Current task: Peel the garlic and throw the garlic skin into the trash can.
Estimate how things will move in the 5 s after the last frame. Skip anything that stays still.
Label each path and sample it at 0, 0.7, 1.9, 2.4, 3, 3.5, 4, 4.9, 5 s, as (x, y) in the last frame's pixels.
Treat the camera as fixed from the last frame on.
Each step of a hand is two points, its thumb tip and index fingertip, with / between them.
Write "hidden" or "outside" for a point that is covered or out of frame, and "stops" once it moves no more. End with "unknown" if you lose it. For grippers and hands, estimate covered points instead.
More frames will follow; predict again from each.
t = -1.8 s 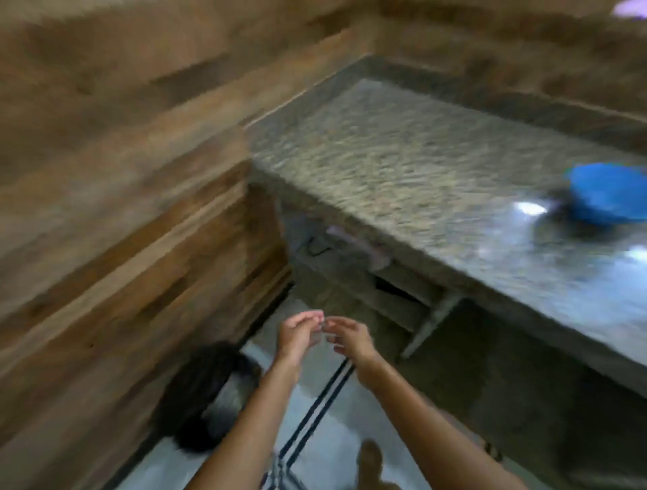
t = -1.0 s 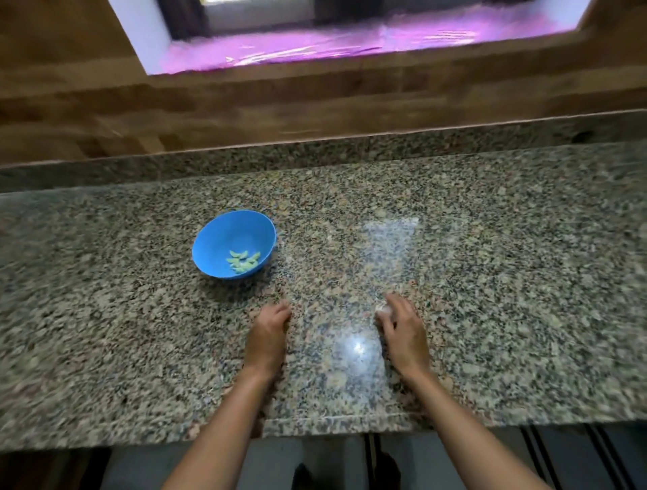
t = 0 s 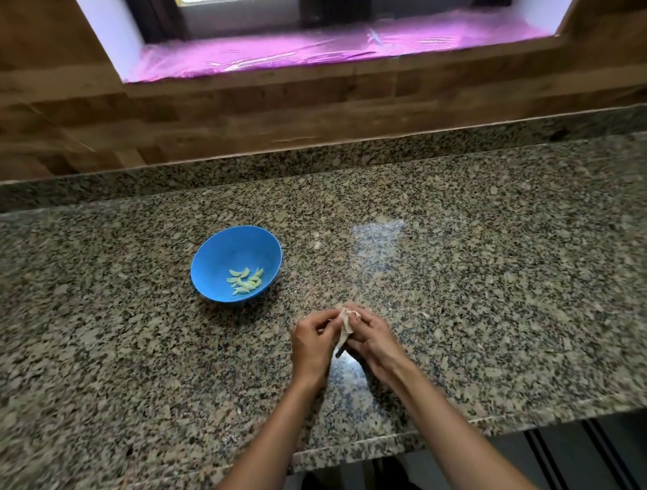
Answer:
white garlic bulb with stem: (347, 322) (350, 319) (374, 311) (394, 322) stops
garlic clove: hidden hidden (317, 317) (340, 319) (364, 317) (337, 331) (334, 340) (332, 330) (331, 330)
left hand: (342, 318)/(340, 307) (354, 325)/(349, 321) (321, 322)/(321, 317) (337, 328)/(340, 318) (348, 321)/(357, 296) (337, 333)/(338, 323) (333, 342)/(334, 333) (331, 336)/(329, 323) (332, 338)/(327, 320)
right hand: (345, 314)/(341, 304) (347, 319)/(345, 305) (370, 311)/(367, 289) (341, 320)/(336, 310) (366, 317)/(360, 316) (334, 323)/(325, 331) (332, 337)/(329, 350) (336, 336)/(331, 328) (334, 336)/(329, 327)

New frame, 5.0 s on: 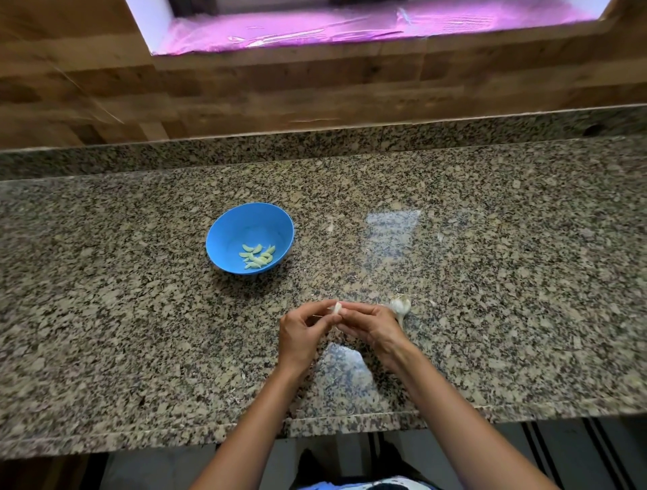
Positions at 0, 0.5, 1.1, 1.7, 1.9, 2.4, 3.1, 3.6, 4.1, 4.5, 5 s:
left hand: (337, 316)/(334, 299) (339, 318)/(337, 297) (342, 317)/(340, 303) (337, 308)/(338, 298) (331, 310)/(330, 305) (324, 312)/(326, 313) (348, 317)/(346, 307) (329, 308)/(324, 317) (332, 299)/(332, 316) (326, 298)/(323, 310) (325, 316)/(335, 302)
right hand: (340, 314)/(335, 305) (340, 309)/(335, 305) (343, 312)/(338, 313) (340, 310)/(337, 310) (346, 312)/(343, 314) (340, 336)/(351, 300) (344, 313)/(334, 306) (337, 318)/(335, 329) (341, 305)/(340, 316) (332, 308)/(334, 322) (347, 313)/(347, 326)

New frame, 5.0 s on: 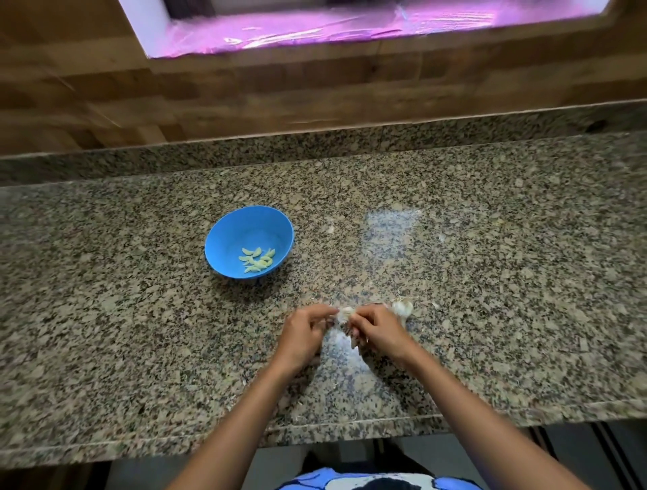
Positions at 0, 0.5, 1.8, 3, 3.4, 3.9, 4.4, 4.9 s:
garlic clove: (344, 315) (349, 305) hidden (334, 321) (332, 315) (339, 318) (332, 322) (335, 324)
left hand: (326, 320)/(336, 305) (345, 297)/(348, 317) (319, 320)/(324, 303) (330, 322)/(332, 324) (330, 317)/(335, 323) (330, 315)/(333, 332) (331, 323)/(331, 318) (334, 323)/(335, 321)
right hand: (348, 316)/(349, 330) (352, 308)/(348, 315) (350, 322)/(351, 327) (336, 324)/(335, 331) (335, 311)/(335, 327) (340, 317)/(337, 331) (351, 323)/(345, 324) (338, 324)/(338, 320)

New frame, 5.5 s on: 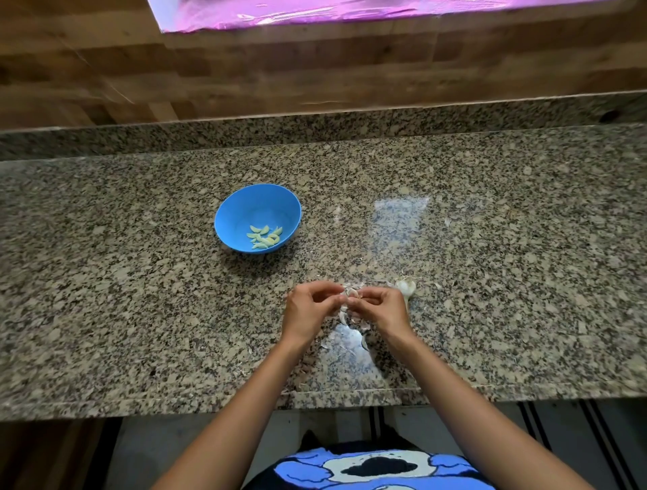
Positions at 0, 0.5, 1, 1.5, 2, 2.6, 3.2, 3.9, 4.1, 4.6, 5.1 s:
garlic clove: (345, 296) (334, 296) (332, 296) (287, 290) hidden hidden hidden hidden hidden hidden hidden
garlic clove: hidden hidden hidden hidden hidden (337, 316) (338, 297) (341, 286) (340, 288) (339, 288) (335, 294)
left hand: (343, 298)/(342, 288) (330, 295)/(327, 284) (328, 294)/(321, 284) (285, 286)/(281, 278) (307, 295)/(313, 285) (341, 317)/(337, 317) (338, 297)/(339, 302) (337, 290)/(339, 288) (335, 292)/(337, 287) (336, 294)/(339, 290) (331, 297)/(333, 290)
right hand: (346, 301)/(348, 297) (351, 299)/(346, 285) (337, 291)/(331, 296) (343, 306)/(338, 298) (370, 304)/(366, 303) (362, 312)/(363, 305) (339, 294)/(336, 298) (345, 278)/(341, 286) (346, 288)/(343, 287) (344, 289)/(336, 291) (352, 298)/(346, 297)

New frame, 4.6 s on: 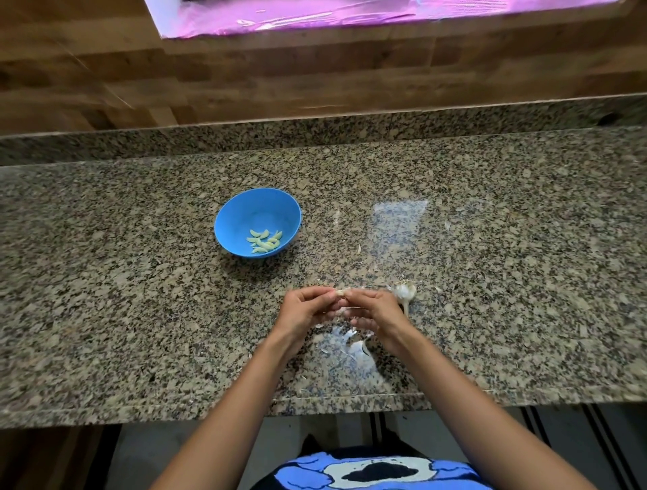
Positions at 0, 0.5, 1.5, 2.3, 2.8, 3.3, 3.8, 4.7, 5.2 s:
garlic clove: (340, 293) (335, 299) (280, 297) stops
left hand: (336, 299)/(339, 294) (332, 302)/(334, 295) (276, 297)/(281, 287) (353, 334)/(359, 326) (346, 298)/(349, 287) (342, 304)/(346, 293) (339, 300)/(346, 290) (346, 297)/(342, 292) (339, 294)/(334, 293)
right hand: (344, 294)/(337, 296) (352, 303)/(346, 302) (360, 304)/(356, 297) (386, 305)/(385, 289) (348, 294)/(343, 287) (365, 295)/(357, 295) (355, 303)/(354, 295) (359, 292)/(358, 288) (368, 289)/(365, 284)

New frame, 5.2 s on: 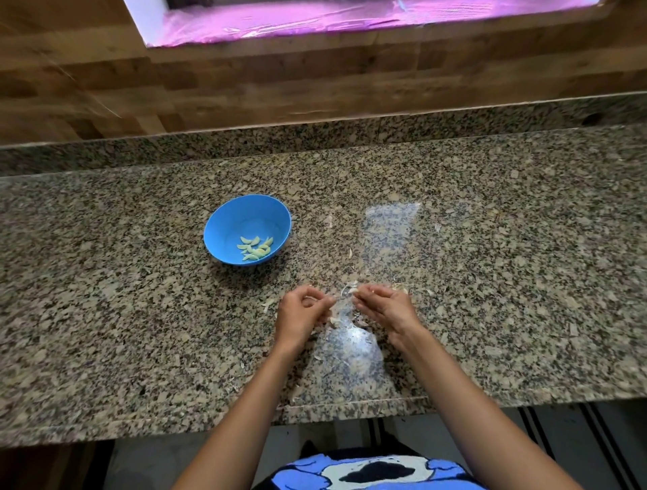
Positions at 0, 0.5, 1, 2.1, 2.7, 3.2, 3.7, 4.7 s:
garlic clove: (332, 299) (335, 296) (349, 301) hidden (246, 311) stops
bunch of papery garlic skins: (344, 308) (344, 308) (344, 308) (344, 308) (346, 312) (353, 312) (414, 293) (438, 337)
left hand: (331, 300)/(325, 299) (332, 298)/(332, 288) (349, 301)/(346, 292) (262, 292)/(260, 289) (333, 313)/(334, 313) (345, 290)/(348, 273) (358, 270)/(341, 246) (411, 340)/(418, 310)
right hand: (359, 294)/(356, 289) (350, 302)/(343, 299) (355, 300)/(344, 300) (353, 307)/(351, 298) (375, 301)/(371, 288) (371, 294)/(358, 298) (417, 279)/(406, 274) (444, 322)/(433, 314)

